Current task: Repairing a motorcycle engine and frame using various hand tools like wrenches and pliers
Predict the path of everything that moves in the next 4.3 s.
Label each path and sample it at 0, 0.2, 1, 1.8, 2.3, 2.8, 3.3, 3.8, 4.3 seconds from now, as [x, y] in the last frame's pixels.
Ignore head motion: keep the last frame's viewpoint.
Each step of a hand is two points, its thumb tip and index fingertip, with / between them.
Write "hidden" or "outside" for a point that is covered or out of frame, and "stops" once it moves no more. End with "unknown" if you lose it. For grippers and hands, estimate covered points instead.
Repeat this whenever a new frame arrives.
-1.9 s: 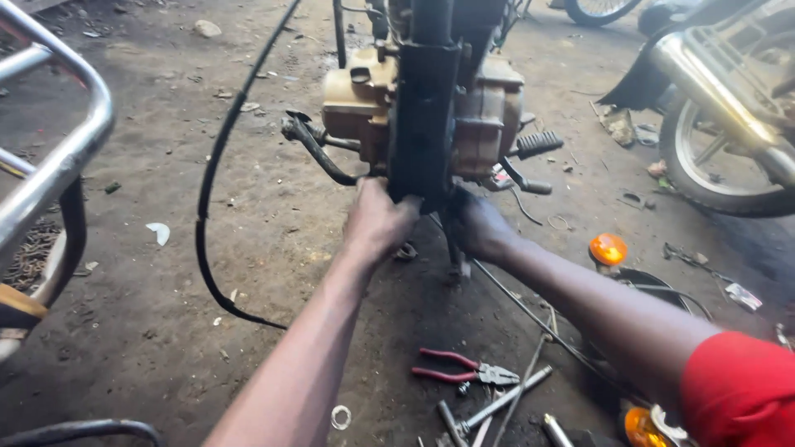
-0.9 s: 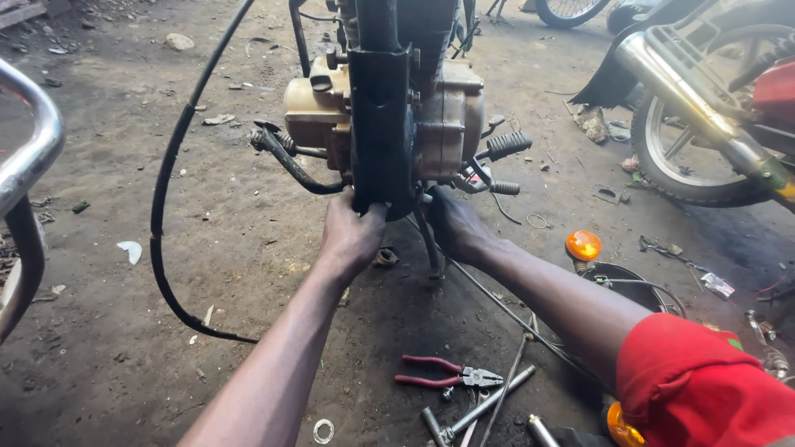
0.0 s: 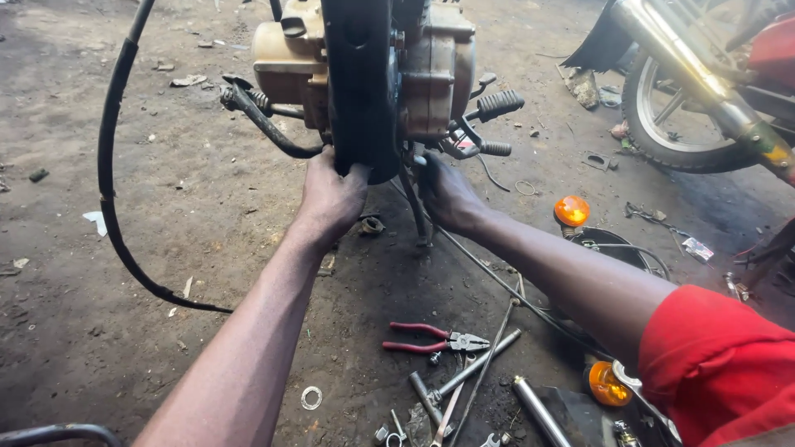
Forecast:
silver offset ring spanner: [427, 178] [427, 174] [432, 223] [421, 204] [436, 206] [417, 189] [426, 203] [436, 217] [419, 198]
left hand: [372, 160]/[372, 152] [373, 160]/[369, 152] [369, 167]/[368, 155] [368, 162]/[372, 151] [372, 162]/[373, 151] [370, 161]/[365, 145] [371, 165]/[363, 149] [372, 161]/[360, 144] [373, 160]/[349, 139]
right hand: [421, 180]/[420, 170] [419, 169]/[421, 158] [422, 174]/[422, 188] [409, 190]/[409, 216] [421, 193]/[422, 209] [401, 165]/[403, 169] [407, 161]/[407, 148] [417, 169]/[415, 187] [403, 167]/[398, 165]

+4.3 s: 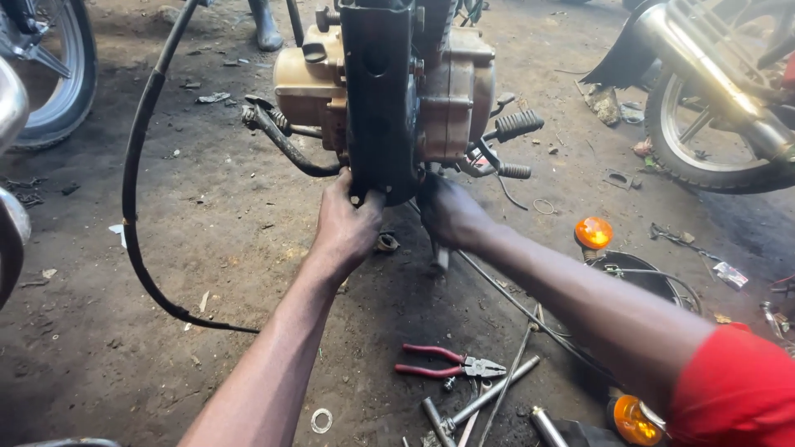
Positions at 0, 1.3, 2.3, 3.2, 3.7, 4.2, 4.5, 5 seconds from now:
silver offset ring spanner: [434, 222] [429, 233] [435, 212] [448, 247] [433, 211] [450, 242] [438, 243] [448, 255]
left hand: [387, 188]/[363, 165] [388, 188]/[370, 166] [382, 189]/[382, 171] stops
right hand: [418, 191]/[412, 189] [416, 211]/[417, 228] [420, 207]/[415, 196] [430, 219]/[432, 242] [419, 195]/[421, 208] [438, 199]/[434, 218] [427, 222]/[425, 234] [432, 216]/[431, 239]

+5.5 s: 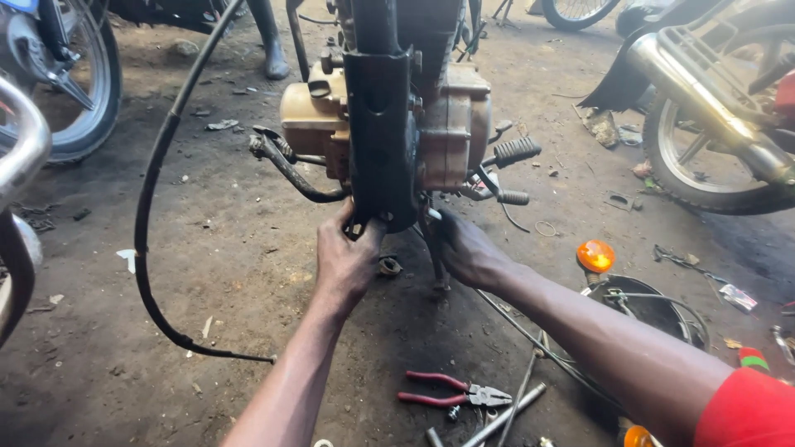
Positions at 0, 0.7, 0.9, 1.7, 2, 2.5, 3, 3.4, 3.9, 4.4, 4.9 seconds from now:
silver offset ring spanner: [441, 236] [441, 273] [441, 231] [440, 227] [438, 222] [439, 232] [431, 226] [446, 281] [439, 242] [439, 228] [433, 223]
right hand: [435, 246]/[430, 223] [433, 244]/[431, 259] [440, 237]/[440, 226] [439, 231]/[441, 213] [430, 223]/[431, 212] [442, 229]/[440, 221] [422, 218]/[425, 216] [429, 239]/[432, 257] [420, 240]/[426, 250] [430, 225]/[430, 222] [416, 205]/[423, 201]

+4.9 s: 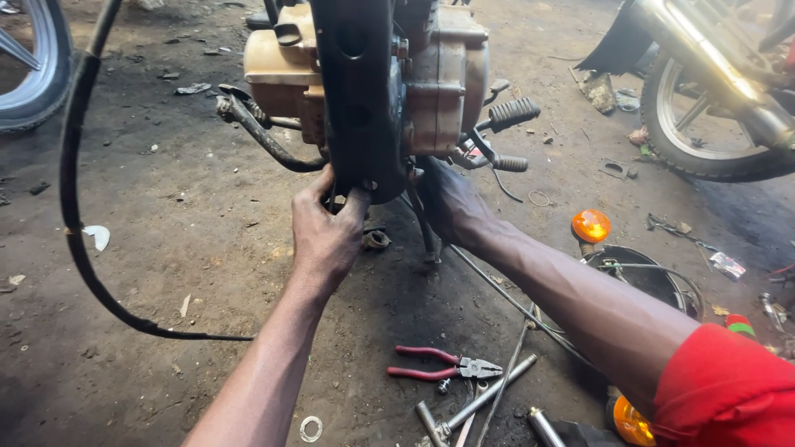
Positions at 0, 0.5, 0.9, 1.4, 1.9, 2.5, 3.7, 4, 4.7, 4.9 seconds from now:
silver offset ring spanner: [425, 194] [434, 252] [429, 208] [435, 194] [427, 194] [433, 256] [434, 197] [432, 190] [426, 207] [430, 236]
right hand: [406, 174]/[413, 170] [418, 227]/[421, 242] [419, 204]/[414, 198] [425, 196]/[426, 189] [416, 185]/[420, 181] [416, 212]/[419, 238] [422, 186]/[424, 193] [415, 184]/[418, 195] [408, 185]/[406, 185] [415, 209]/[414, 240]

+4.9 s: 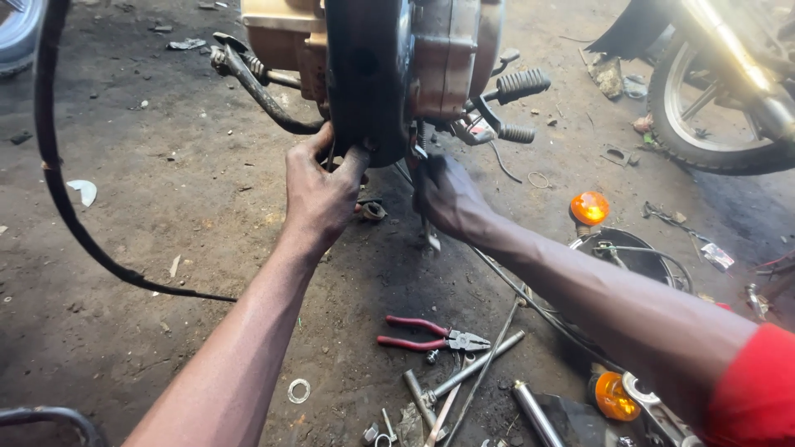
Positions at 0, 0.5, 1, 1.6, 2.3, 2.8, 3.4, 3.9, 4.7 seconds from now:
silver offset ring spanner: [426, 199] [432, 203] [432, 153] [428, 205] [442, 190] [428, 160] [424, 150] [423, 163] [421, 172]
left hand: [367, 132]/[369, 126] [369, 130]/[367, 118] [369, 125]/[368, 120] [372, 119]/[366, 115] [373, 124]/[368, 118] [373, 124]/[369, 120] [368, 129]/[364, 124] [367, 128]/[355, 113] [368, 122]/[365, 122]
right hand: [412, 170]/[409, 203] [419, 165]/[421, 191] [415, 147]/[414, 140] [417, 163]/[408, 190] [431, 179]/[423, 209] [419, 161]/[421, 157] [393, 138]/[405, 131] [393, 158]/[392, 175] [406, 164]/[401, 178]

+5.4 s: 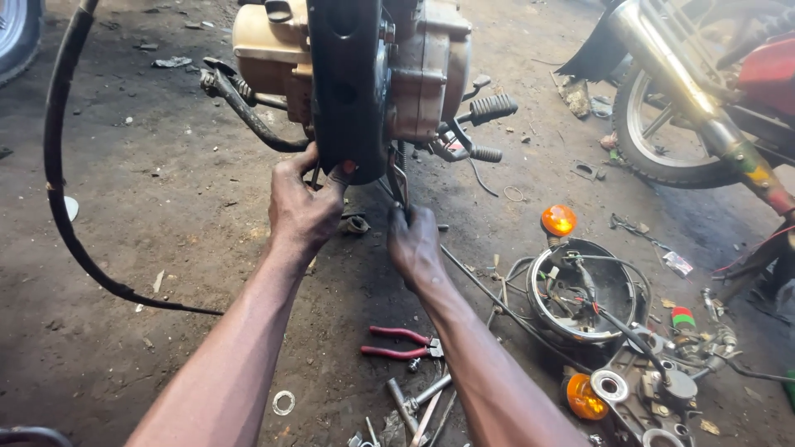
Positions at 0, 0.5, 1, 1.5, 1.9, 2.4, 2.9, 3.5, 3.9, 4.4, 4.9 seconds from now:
silver offset ring spanner: [406, 207] [423, 210] [406, 198] [404, 194] [408, 206] [407, 211] [409, 213] [418, 206] [416, 208] [412, 203] [409, 181]
left hand: [353, 155]/[339, 144] [354, 157]/[353, 146] [357, 156]/[355, 145] [355, 156]/[351, 150] [350, 153]/[345, 151] [356, 156]/[353, 155] [355, 159]/[355, 143] [356, 158]/[342, 139] [358, 153]/[358, 152] stops
right hand: [394, 212]/[384, 233] [411, 211]/[397, 239] [400, 184]/[397, 196] [390, 190]/[391, 209] [384, 213]/[388, 236] [388, 223]/[387, 246] [388, 233]/[388, 257] [409, 214]/[389, 227] [408, 213]/[401, 222] [406, 211]/[404, 217] [398, 184]/[400, 188]

